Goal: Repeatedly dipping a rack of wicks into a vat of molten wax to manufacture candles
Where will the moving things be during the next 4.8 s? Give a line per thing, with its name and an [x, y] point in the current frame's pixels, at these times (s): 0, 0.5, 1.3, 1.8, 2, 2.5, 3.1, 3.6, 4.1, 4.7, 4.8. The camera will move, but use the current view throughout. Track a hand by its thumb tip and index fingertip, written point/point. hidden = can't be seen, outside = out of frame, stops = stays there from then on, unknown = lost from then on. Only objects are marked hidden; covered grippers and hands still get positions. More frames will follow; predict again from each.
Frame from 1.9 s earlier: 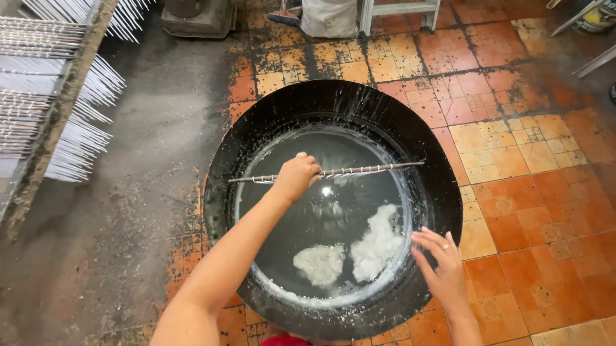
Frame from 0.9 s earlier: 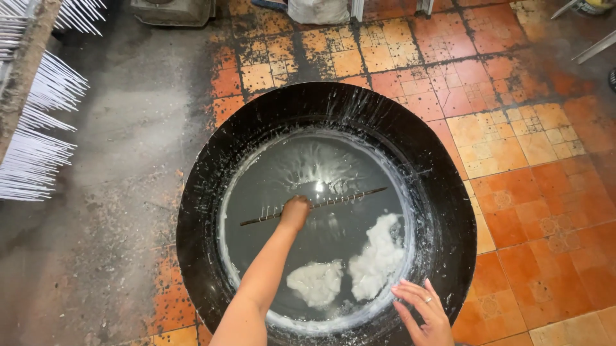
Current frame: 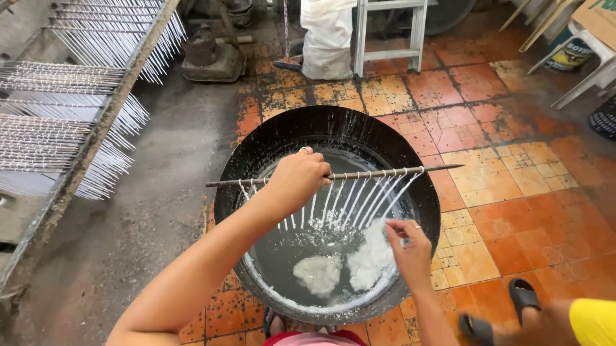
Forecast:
wooden rod with hanging wicks: [333, 177] [343, 202] [338, 208] [335, 211] [332, 210] [329, 207] [337, 210] [337, 210] [326, 210] [322, 213] [321, 213]
left hand: [329, 183]/[323, 179] [336, 210]/[332, 205] [330, 217]/[326, 210] [325, 218]/[323, 213] [321, 216]/[319, 211] [318, 215]/[315, 209] [325, 217]/[322, 211] [325, 217]/[322, 212] [317, 215]/[314, 211] [312, 219]/[309, 213] [311, 218]/[308, 213]
right hand: [386, 229]/[384, 223] [367, 218]/[374, 209] [367, 245]/[366, 243] [388, 218]/[390, 214] [381, 229]/[386, 224] [372, 214]/[371, 204] [344, 242]/[347, 224] [349, 267]/[348, 262] [395, 209]/[390, 201] [387, 218]/[385, 209] [391, 219]/[389, 207]

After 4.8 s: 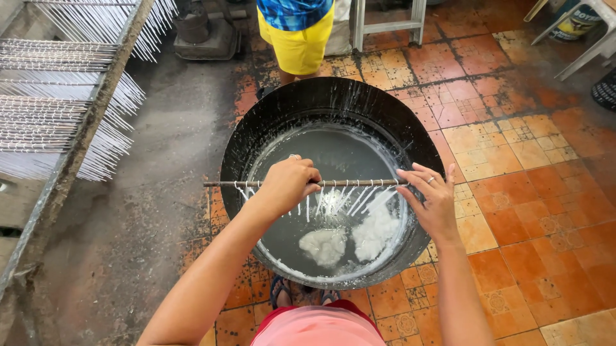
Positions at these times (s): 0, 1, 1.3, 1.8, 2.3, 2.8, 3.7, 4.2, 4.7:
left hand: [316, 190]/[313, 184] [321, 191]/[318, 186] [322, 190]/[318, 185] [324, 190]/[321, 185] [313, 188]/[309, 180] [329, 189]/[326, 186] [327, 186]/[323, 177] [280, 188]/[277, 181] [300, 187]/[298, 181]
right hand: [397, 187]/[396, 175] [379, 189]/[377, 178] [376, 186]/[377, 176] [363, 187]/[360, 178] [363, 187]/[359, 179] [359, 187]/[356, 181] [356, 188]/[349, 180] [362, 188]/[357, 178] [367, 187]/[363, 179]

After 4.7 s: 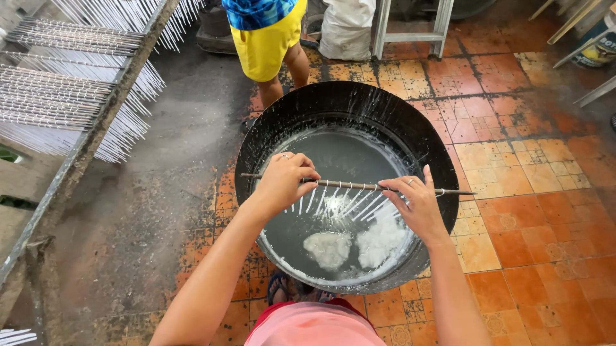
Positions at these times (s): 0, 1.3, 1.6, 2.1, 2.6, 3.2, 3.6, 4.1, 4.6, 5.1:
wooden rod with hanging wicks: [356, 185] [367, 190] [352, 180] [339, 159] [326, 174] [347, 142] [358, 159] [357, 170] [359, 168] [337, 156]
left hand: [316, 187]/[315, 181] [352, 195]/[350, 189] [341, 185]/[339, 180] [328, 165]/[323, 160] [320, 178]/[317, 174] [339, 148]/[333, 141] [345, 164]/[341, 158] [343, 176]/[338, 168] [344, 174]/[339, 168] [328, 162]/[324, 156]
right hand: [383, 193]/[380, 185] [395, 197]/[394, 189] [395, 186]/[398, 172] [400, 211]/[403, 202] [403, 224]/[403, 216] [407, 221]/[403, 214] [418, 182]/[421, 180] [393, 175]/[391, 165] [396, 172]/[401, 159] [420, 200]/[421, 189]

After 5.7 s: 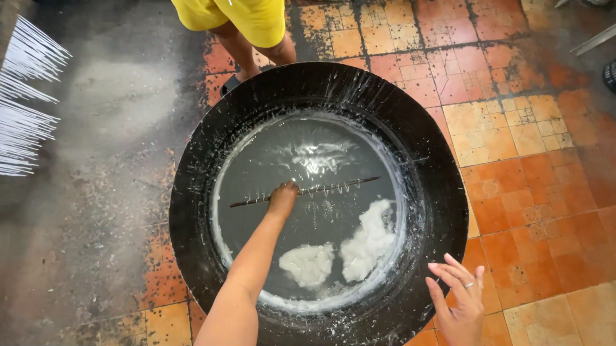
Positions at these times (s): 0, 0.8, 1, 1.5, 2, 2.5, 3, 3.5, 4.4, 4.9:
wooden rod with hanging wicks: [305, 191] [311, 176] [324, 185] [352, 272] [354, 320] [343, 333] [341, 327] [353, 334] [366, 318] [374, 310]
left hand: [295, 196]/[294, 194] [297, 181]/[294, 179] [306, 194]/[299, 189] [323, 274]/[315, 268] [319, 319]/[313, 314] [311, 329]/[303, 327] [313, 330]/[305, 323] [323, 336]/[315, 327] outside/[218, 336] [270, 339]/[230, 310]
right hand: [430, 281]/[429, 271] [427, 291]/[426, 275] [430, 284]/[430, 261] [462, 298]/[464, 284] outside/[495, 339] outside outside/[487, 344] outside/[464, 345] outside/[464, 338] [463, 345]/[463, 330]

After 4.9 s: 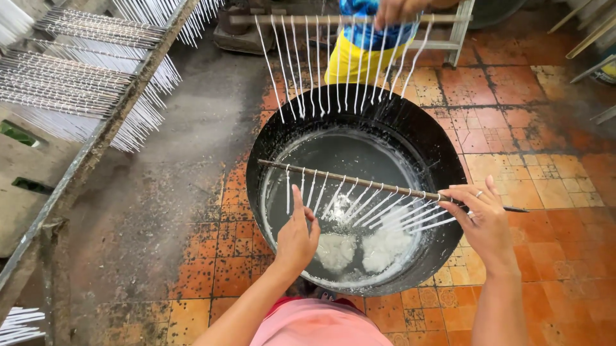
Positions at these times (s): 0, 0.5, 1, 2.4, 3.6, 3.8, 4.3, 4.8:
wooden rod with hanging wicks: [387, 187] [385, 188] [372, 193] [337, 188] [372, 157] [375, 161] [378, 165] [369, 157]
left hand: [315, 221]/[296, 189] [336, 186]/[340, 180] [356, 198]/[355, 191] [321, 190]/[329, 188] [355, 161]/[351, 154] [360, 166]/[356, 158] [366, 170]/[362, 164] [354, 166]/[346, 159]
right hand: [442, 205]/[442, 195] [439, 205]/[439, 196] [421, 204]/[422, 194] [448, 234]/[449, 223] [484, 178]/[485, 153] [483, 185]/[481, 157] [475, 198]/[484, 164] [477, 205]/[503, 183]

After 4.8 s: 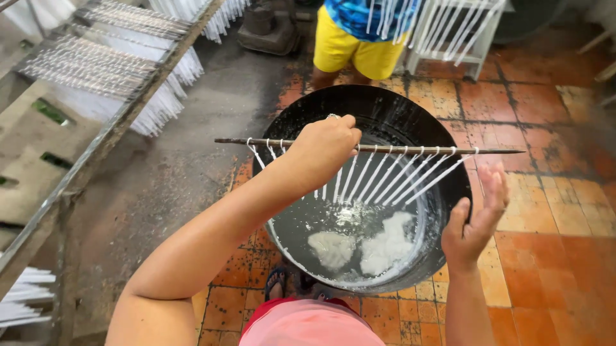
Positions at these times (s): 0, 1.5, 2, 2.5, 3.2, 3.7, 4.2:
wooden rod with hanging wicks: [368, 148] outside outside outside outside outside outside
left hand: [353, 156]/[345, 148] outside outside outside outside outside [5, 147]/outside

